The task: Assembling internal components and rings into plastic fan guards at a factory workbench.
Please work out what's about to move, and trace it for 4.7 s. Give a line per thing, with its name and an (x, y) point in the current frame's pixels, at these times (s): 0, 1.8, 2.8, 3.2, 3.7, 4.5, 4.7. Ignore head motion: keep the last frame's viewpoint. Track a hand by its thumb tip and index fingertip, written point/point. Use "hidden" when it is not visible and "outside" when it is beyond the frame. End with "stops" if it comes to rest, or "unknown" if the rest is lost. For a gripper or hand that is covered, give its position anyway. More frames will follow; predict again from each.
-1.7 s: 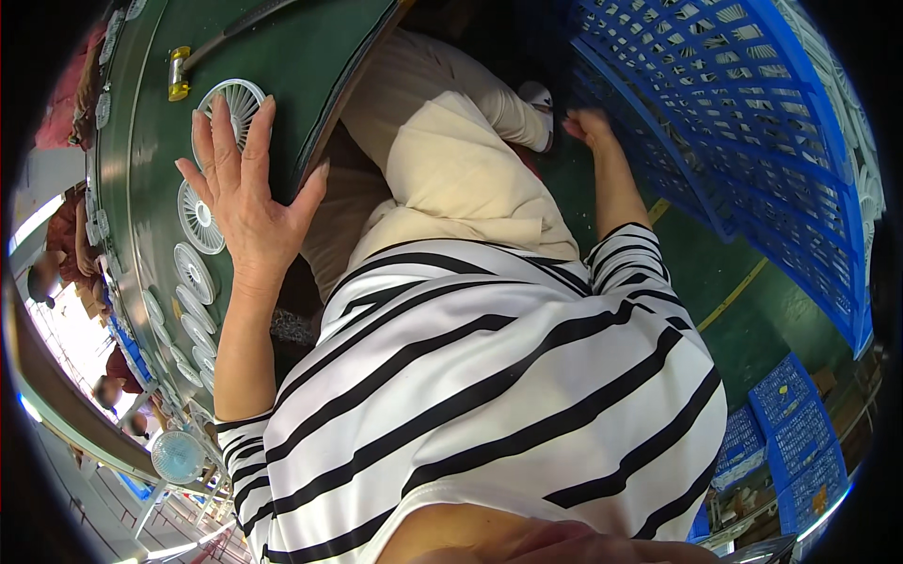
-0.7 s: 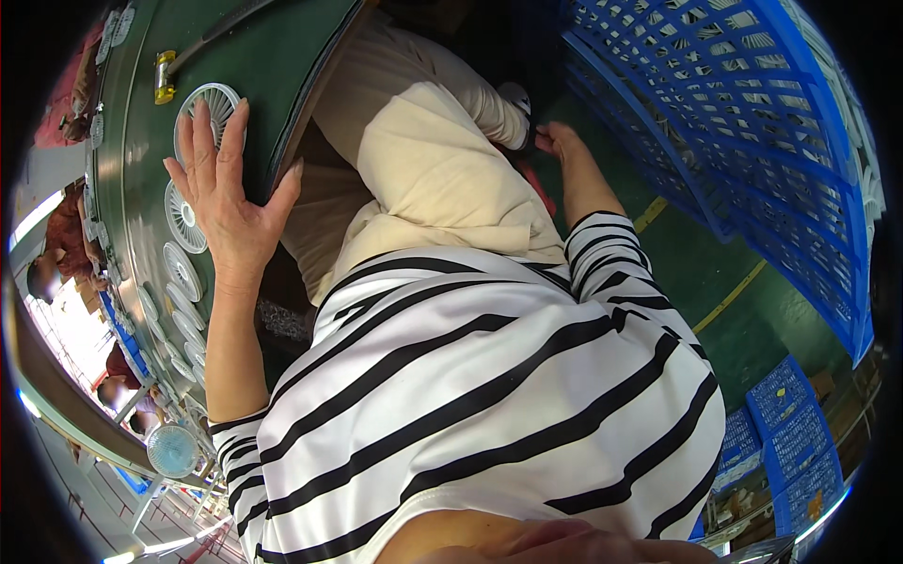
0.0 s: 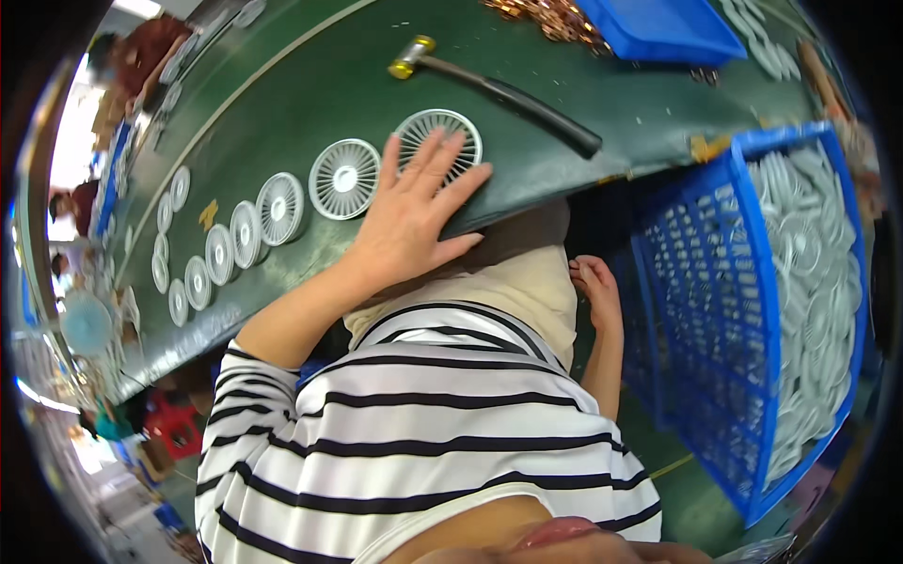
yellow-faced mallet: (494, 89) (478, 132) (395, 140) (356, 163) (346, 252) (304, 212) (308, 263)
white round fan guard: (346, 179) (366, 169) (365, 120) stops
white round fan guard: (279, 209) (279, 209) (273, 200) (263, 202) (200, 190) stops
white round fan guard: (246, 234) (246, 234) (246, 234) (246, 234) (230, 237) (221, 240) (197, 223)
left hand: (467, 236)/(484, 164) (400, 202)/(346, 112) (340, 221)/(279, 150) (351, 213)/(277, 148) (281, 246)/(222, 189) (300, 242)/(228, 194) (254, 256)/(189, 229)
right hand: (583, 264)/(577, 260) (569, 182)/(548, 142) (486, 186)/(466, 156) (448, 183)/(424, 155) (425, 237)/(402, 217) (375, 208)/(364, 191) (373, 240)/(361, 223)

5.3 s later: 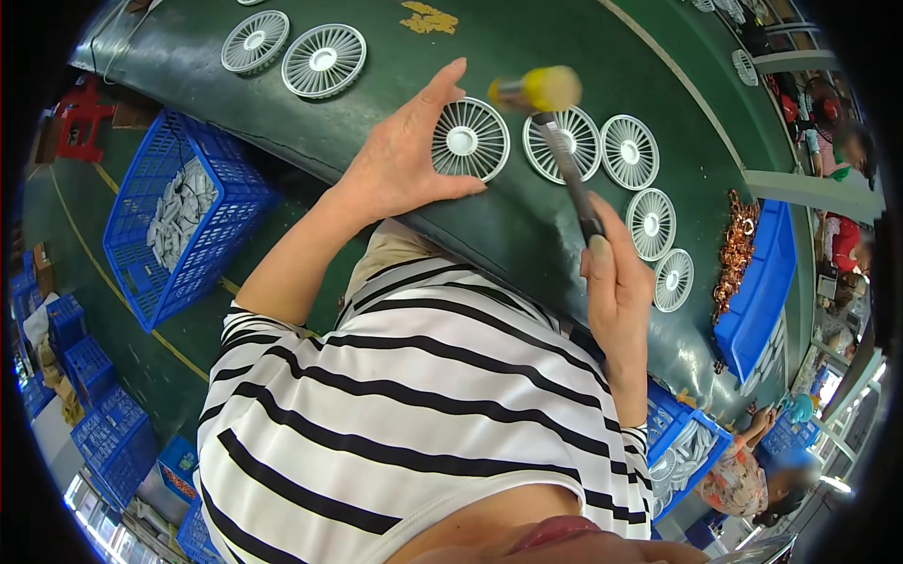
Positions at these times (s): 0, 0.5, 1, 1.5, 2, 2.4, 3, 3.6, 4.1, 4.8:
yellow-faced mallet: (571, 176) (472, 225) (491, 164) (509, 172) (526, 146) (483, 131) (628, 252) (673, 56) (636, 92) (640, 195)
white round fan guard: (673, 279) (673, 279) (673, 279) (673, 279) (673, 279) (673, 279) (673, 279) (674, 41) (672, 38) hidden
white round fan guard: (464, 141) (575, 44) (575, 44) (575, 44) (575, 44) (575, 44) (575, 44) (575, 44) (575, 44) hidden
white round fan guard: (323, 61) (329, 58) (444, 129) (443, 126) (510, 57) (510, 57) (510, 57) (510, 57) (510, 57) hidden
white round fan guard: (254, 42) (254, 42) (254, 42) (254, 42) (348, 60) (413, 114) (485, 125) hidden hidden hidden
white round fan guard: outside outside outside outside outside outside outside outside (436, 23) (480, 92)
white round fan guard: outside outside outside outside outside outside outside outside outside (445, 28)
white round fan guard: outside outside outside outside outside outside outside outside outside (340, 6)
white round fan guard: outside outside outside outside outside outside outside outside outside (395, 5)
left hand: (474, 181)/(463, 60) (361, 85)/(329, 10) (454, 172)/(436, 54) (440, 141)/(407, 39) (371, 85)/(323, 12) (438, 150)/(400, 36) (484, 193)/(536, 104) outside (424, 4)/outside (467, 125)/(481, 68)
right hand: (585, 241)/(585, 204) (531, 253)/(526, 226) (539, 209)/(535, 184) (555, 225)/(549, 202) (563, 203)/(562, 182) (526, 182)/(528, 160) (617, 280)/(640, 287) (668, 78)/(685, 88) (639, 130)/(656, 135) (715, 231)/(719, 241)

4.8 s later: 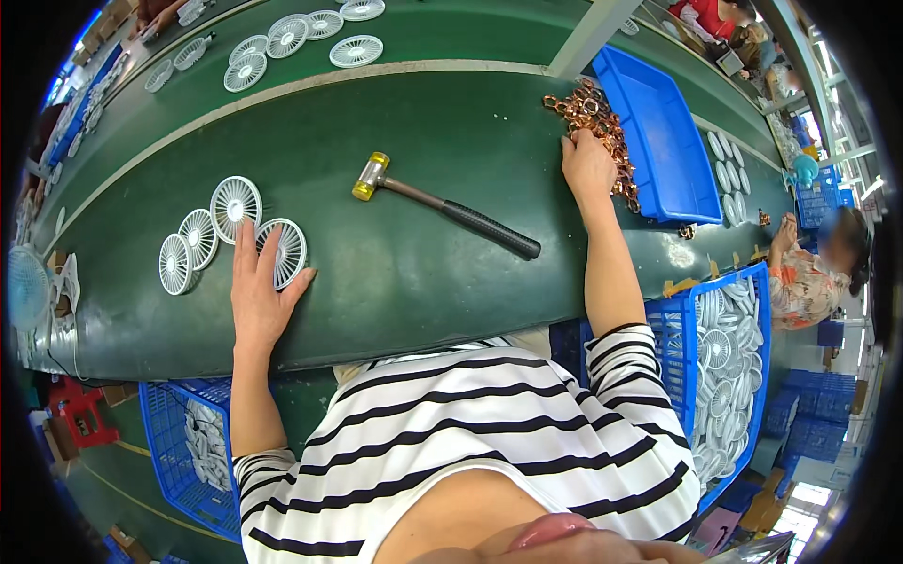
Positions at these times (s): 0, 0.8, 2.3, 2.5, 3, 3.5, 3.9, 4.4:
white round fan guard: (279, 254) (390, 248) (410, 258) stops
white round fan guard: (236, 209) (236, 209) (236, 209) (236, 209) (330, 228) (399, 257) (406, 261) (406, 266)
copper ring: hidden (511, 201) (533, 192) (520, 193) (456, 238) (405, 258) (411, 258) (409, 267)
left hand: (302, 272)/(275, 231) (344, 237)/(378, 231) (423, 295)/(416, 240) (312, 239)/(267, 190) (300, 230)/(313, 224) (379, 254)/(374, 230) (374, 249)/(391, 233) (386, 259)/(390, 238)
right hand: (562, 139)/(576, 141) (438, 265)/(444, 257) (521, 195)/(531, 193) (511, 205)/(517, 197) (447, 262)/(454, 254) (409, 271)/(413, 267) (412, 271)/(419, 268) (411, 282)/(416, 271)

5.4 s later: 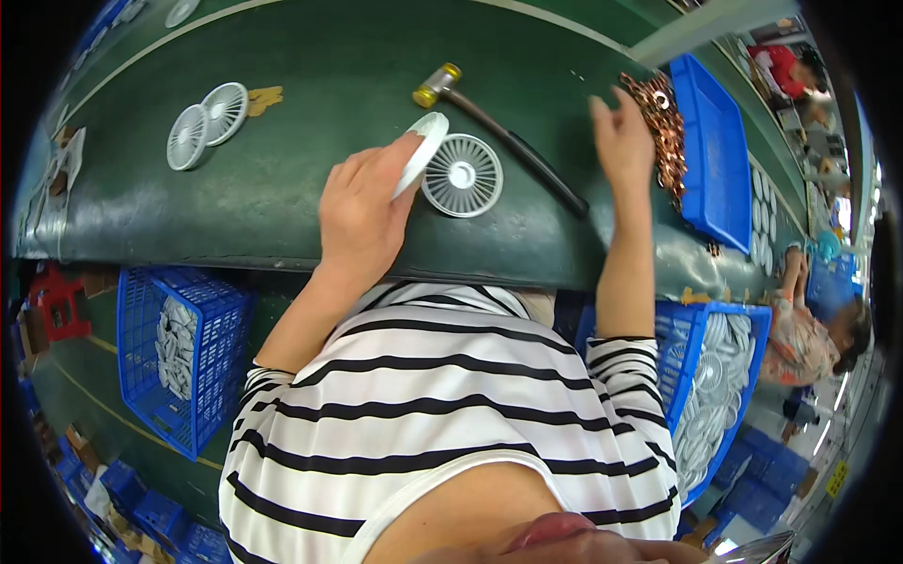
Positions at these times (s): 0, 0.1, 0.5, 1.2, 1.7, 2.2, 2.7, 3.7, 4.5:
white round fan guard: (188, 137) (188, 137) (198, 130) (236, 150) (449, 166) (449, 173) (464, 219) (294, 155) (294, 155)
white round fan guard: (223, 113) (223, 113) (223, 113) (223, 113) (223, 113) (223, 113) (223, 113) (232, 122) (415, 151)
copper ring: hidden hidden (629, 133) (610, 118) (478, 175) (452, 169) (467, 222) hidden hidden
copper ring: hidden hidden hidden hidden hidden hidden hidden (579, 137) (466, 176)
left hand: (419, 180)/(422, 140) (415, 183)/(423, 139) (230, 109)/(191, 104) (242, 149)/(228, 149) (419, 144)/(434, 139) (426, 163)/(433, 145) (453, 207)/(456, 168) (244, 120)/(210, 93) (370, 137)/(388, 137)
right hand: (593, 108)/(608, 94) (611, 108)/(626, 106) (632, 122)/(637, 133) (608, 125)/(613, 126) (471, 190)/(486, 186) (450, 187)/(465, 158) (444, 239)/(456, 205) (575, 148)/(577, 143) (459, 200)/(475, 193)

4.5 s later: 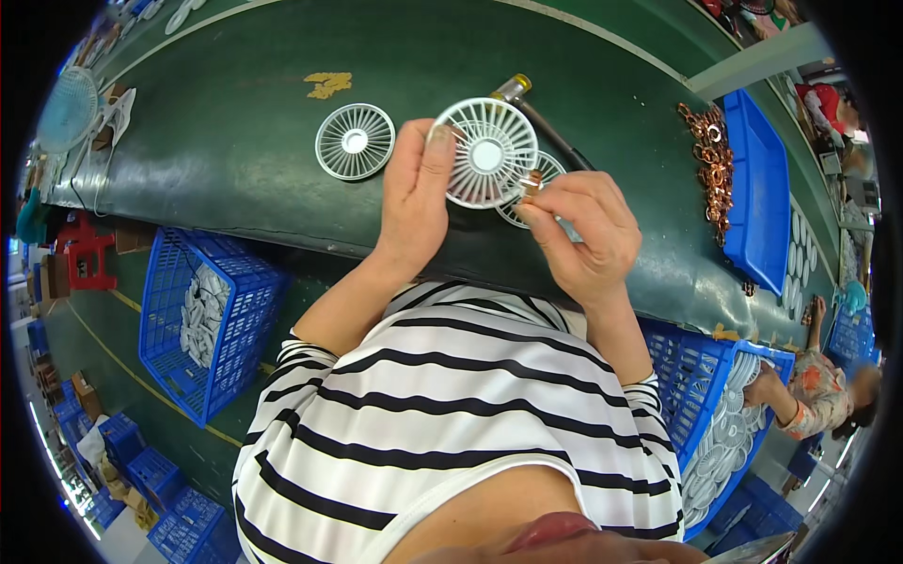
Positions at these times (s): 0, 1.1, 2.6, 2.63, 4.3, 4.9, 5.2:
yellow-faced mallet: (559, 142) (559, 142) (639, 241) (650, 238) (558, 217) (545, 202) (497, 201)
white round fan guard: (532, 189) (532, 189) (571, 187) (571, 188) (586, 182) stops
white round fan guard: (471, 155) (471, 155) (471, 155) (471, 155) (493, 179) (514, 143) (514, 143)
white round fan guard: (484, 152) (470, 185) (373, 138) (373, 138) (373, 138) (407, 162) (422, 171)
copper ring: (531, 183) (481, 195) hidden hidden hidden hidden hidden
left hand: (441, 132)/(455, 135) (460, 187)/(452, 136) (572, 223)/(586, 124) (574, 224)/(585, 122) (489, 218)/(481, 115) (424, 199)/(394, 103) (438, 207)/(393, 101)
right hand: (521, 206)/(538, 201) (566, 195)/(562, 162) (647, 315)/(654, 282) (654, 315)/(663, 280) (596, 271)/(594, 236) (595, 269)/(588, 233) (560, 256)/(551, 217)

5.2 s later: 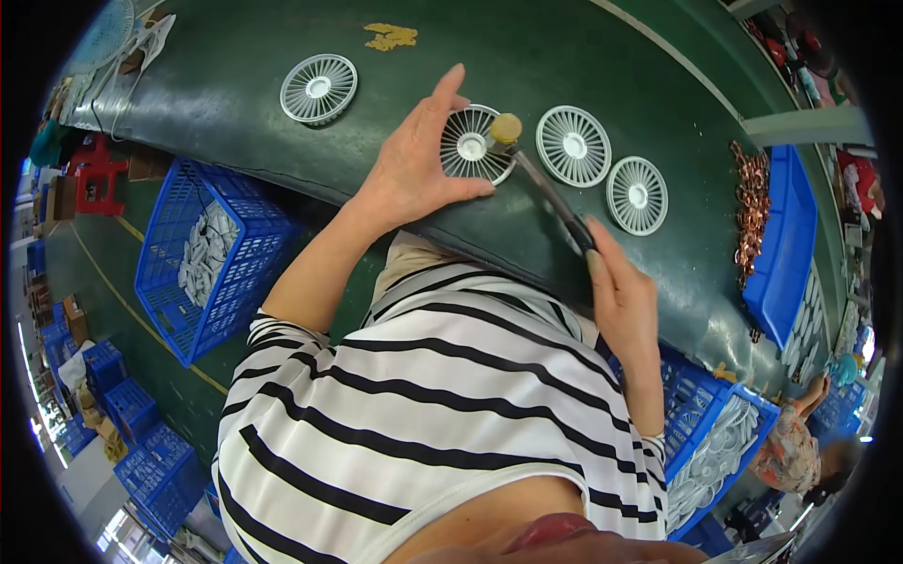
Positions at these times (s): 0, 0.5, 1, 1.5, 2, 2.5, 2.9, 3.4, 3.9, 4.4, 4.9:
yellow-faced mallet: (552, 196) (493, 224) (472, 171) (599, 208) (664, 60) (681, 162) stops
white round fan guard: (573, 145) (573, 145) (573, 145) (573, 145) outside (664, 15) stops
white round fan guard: (319, 87) (320, 88) (422, 136) (507, 177) outside outside outside stops
white round fan guard: (473, 147) outside stops
stack of white fan guards: hidden hidden hidden hidden hidden hidden (724, 413) (720, 410) (718, 411) (779, 422) (565, 65)
stack of white fan guards: hidden hidden hidden hidden hidden hidden (683, 458) (686, 450) (687, 447) (716, 496) (631, 204)
left hand: (485, 188)/(463, 68) (365, 110)/(293, 41) (440, 175)/(390, 66) (495, 212)/(521, 157) outside outside (745, 320)/(771, 341) (724, 387)/(719, 429) (715, 399)/(718, 417) (762, 434)/(775, 423) (554, 50)/(550, 31)
right hand: (597, 264)/(596, 223) (566, 264)/(558, 226) (547, 225)/(541, 185) (618, 255)/(642, 251) (646, 91)/(663, 101) (722, 352)/(742, 345) (657, 481)/(699, 456) (670, 459)/(712, 443) (673, 456)/(700, 448) (706, 486)/(717, 505) (637, 228)/(661, 183)

